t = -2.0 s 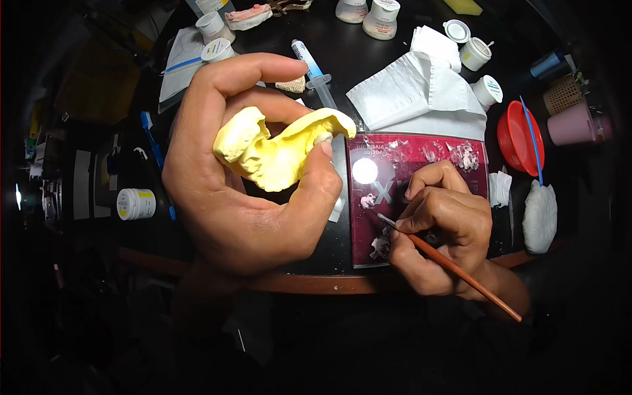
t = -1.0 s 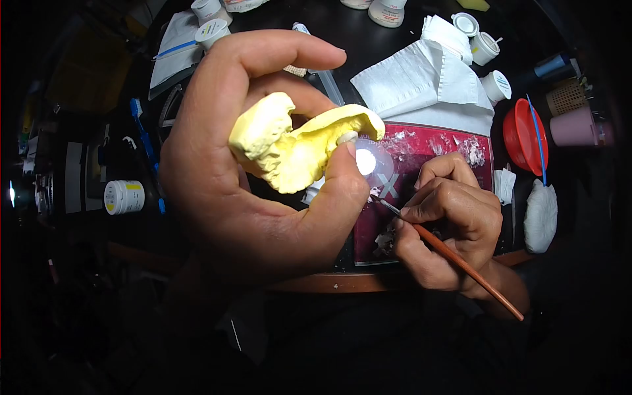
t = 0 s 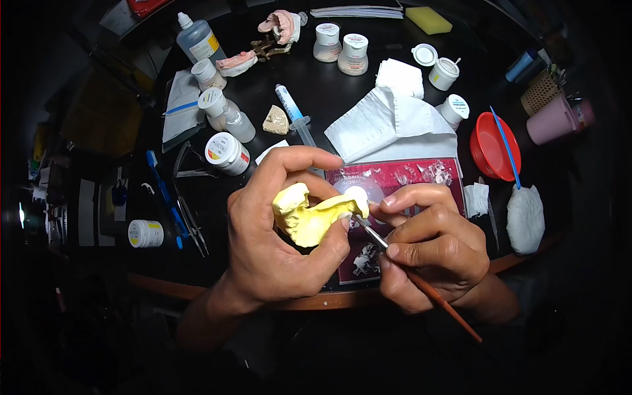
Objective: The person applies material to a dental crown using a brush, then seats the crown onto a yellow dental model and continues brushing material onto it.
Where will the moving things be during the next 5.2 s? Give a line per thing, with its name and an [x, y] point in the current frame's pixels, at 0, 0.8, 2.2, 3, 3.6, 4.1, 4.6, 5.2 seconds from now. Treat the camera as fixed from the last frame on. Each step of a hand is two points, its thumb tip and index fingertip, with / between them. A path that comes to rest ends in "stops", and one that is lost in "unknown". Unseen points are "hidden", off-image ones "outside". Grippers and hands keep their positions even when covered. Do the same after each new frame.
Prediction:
fine brush with wooden handle: [419, 280] [414, 281] [414, 288] [414, 290] [414, 290] [417, 292] [421, 296] [426, 299]
left hand: [341, 216]/[332, 162] [339, 220]/[332, 161] [344, 225]/[336, 166] [347, 226]/[335, 168] [346, 227]/[339, 168] [350, 223]/[340, 171] [344, 223]/[344, 175] [350, 216]/[330, 171]
right hand: [379, 258]/[392, 252] [376, 257]/[391, 254] [374, 262]/[390, 260] [375, 264]/[389, 264] [375, 264]/[389, 265] [377, 263]/[394, 265] [381, 263]/[399, 266] [381, 269]/[399, 268]

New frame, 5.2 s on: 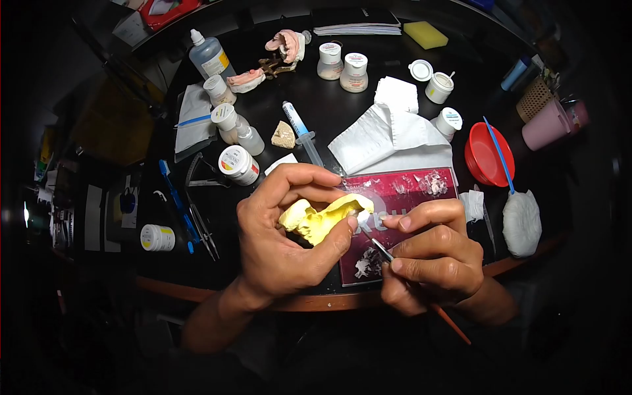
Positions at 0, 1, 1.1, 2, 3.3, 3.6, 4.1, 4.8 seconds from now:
yellow dental model with crown: [322, 218] [307, 216] [309, 219] [316, 164] [320, 202] stops
fine brush with wooden handle: [421, 292] [566, 211] [566, 232] [479, 263] [436, 259] [431, 257] stops
left hand: [351, 220]/[333, 181] [333, 214]/[319, 179] [335, 217]/[319, 181] [345, 161]/[343, 138] [347, 201]/[338, 170] stops
right hand: [379, 267]/[394, 264] [547, 186]/[549, 178] [555, 209]/[556, 204] [414, 227]/[421, 213] [381, 222]/[407, 225] [383, 218]/[400, 221] [375, 218]/[402, 223] [371, 217]/[399, 224]

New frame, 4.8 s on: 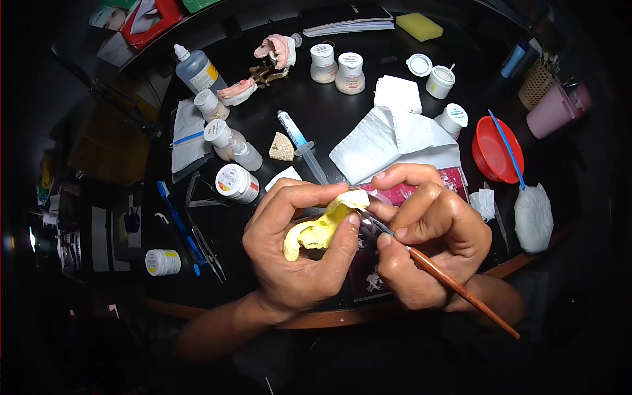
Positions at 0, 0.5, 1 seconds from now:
yellow dental model with crown: [325, 223] [325, 223] [327, 211]
left hand: [352, 218]/[339, 192] [350, 220]/[339, 192] [343, 207]/[343, 180]
right hand: [379, 237]/[409, 244] [377, 239]/[409, 248] [392, 242]/[416, 243]

